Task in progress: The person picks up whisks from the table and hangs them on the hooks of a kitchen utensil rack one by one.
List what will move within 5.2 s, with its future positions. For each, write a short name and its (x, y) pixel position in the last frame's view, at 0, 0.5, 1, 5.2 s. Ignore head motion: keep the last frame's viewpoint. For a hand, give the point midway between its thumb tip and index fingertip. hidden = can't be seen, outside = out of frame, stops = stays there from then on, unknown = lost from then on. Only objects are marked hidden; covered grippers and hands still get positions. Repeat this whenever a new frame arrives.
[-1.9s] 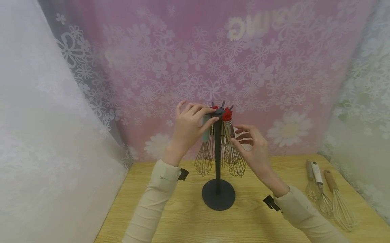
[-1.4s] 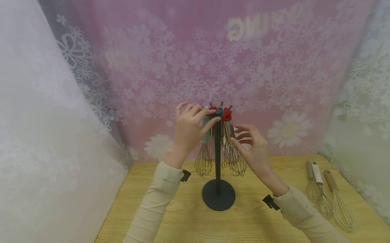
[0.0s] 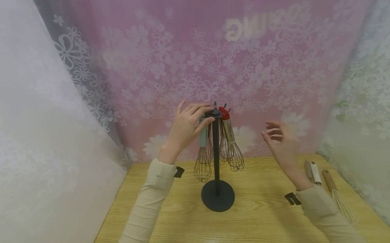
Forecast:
small steel whisk: (310, 174) hidden hidden (296, 165)
right hand: (267, 127) (281, 127) (293, 127) (299, 159)

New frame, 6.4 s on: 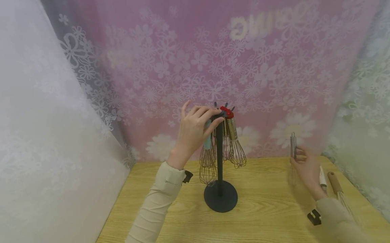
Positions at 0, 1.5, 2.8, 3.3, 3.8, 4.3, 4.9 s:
small steel whisk: (293, 158) (276, 151) (263, 150) (260, 150) (256, 149) (252, 148) (247, 145)
right hand: (296, 150) (279, 146) (267, 145) (264, 145) (259, 143) (256, 142) (250, 139)

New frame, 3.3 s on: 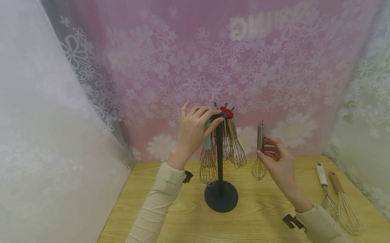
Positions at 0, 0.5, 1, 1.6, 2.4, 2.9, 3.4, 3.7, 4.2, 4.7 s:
small steel whisk: (260, 150) (256, 149) (252, 148) (247, 145) (240, 144) (238, 144) (236, 144) (234, 144) (232, 143) (231, 143)
right hand: (264, 145) (259, 143) (256, 142) (250, 139) (243, 138) (241, 139) (239, 140) (237, 141) stops

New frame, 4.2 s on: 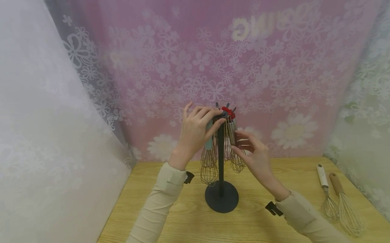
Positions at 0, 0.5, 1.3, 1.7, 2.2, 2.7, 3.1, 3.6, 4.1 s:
right hand: (237, 140) (237, 140) (244, 137) (251, 137) (259, 137) (273, 136) (285, 137) (303, 141) (317, 143)

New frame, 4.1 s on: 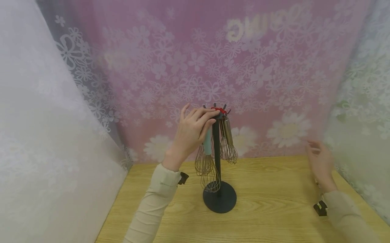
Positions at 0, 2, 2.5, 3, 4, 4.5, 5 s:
white-handled whisk: hidden hidden hidden hidden (305, 168) (301, 162) (294, 159)

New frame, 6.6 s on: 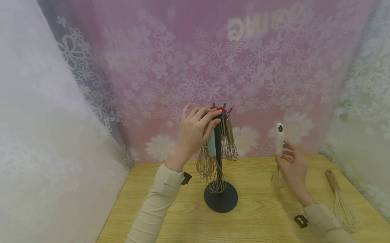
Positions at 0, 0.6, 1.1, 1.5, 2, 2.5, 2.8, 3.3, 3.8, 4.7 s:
white-handled whisk: (279, 155) (275, 154) (270, 153) (267, 153) (265, 151) (261, 150) (259, 149) (256, 149) (254, 148) (247, 149)
right hand: (283, 147) (280, 147) (274, 146) (271, 146) (269, 146) (265, 144) (264, 144) (260, 143) (258, 143) (251, 144)

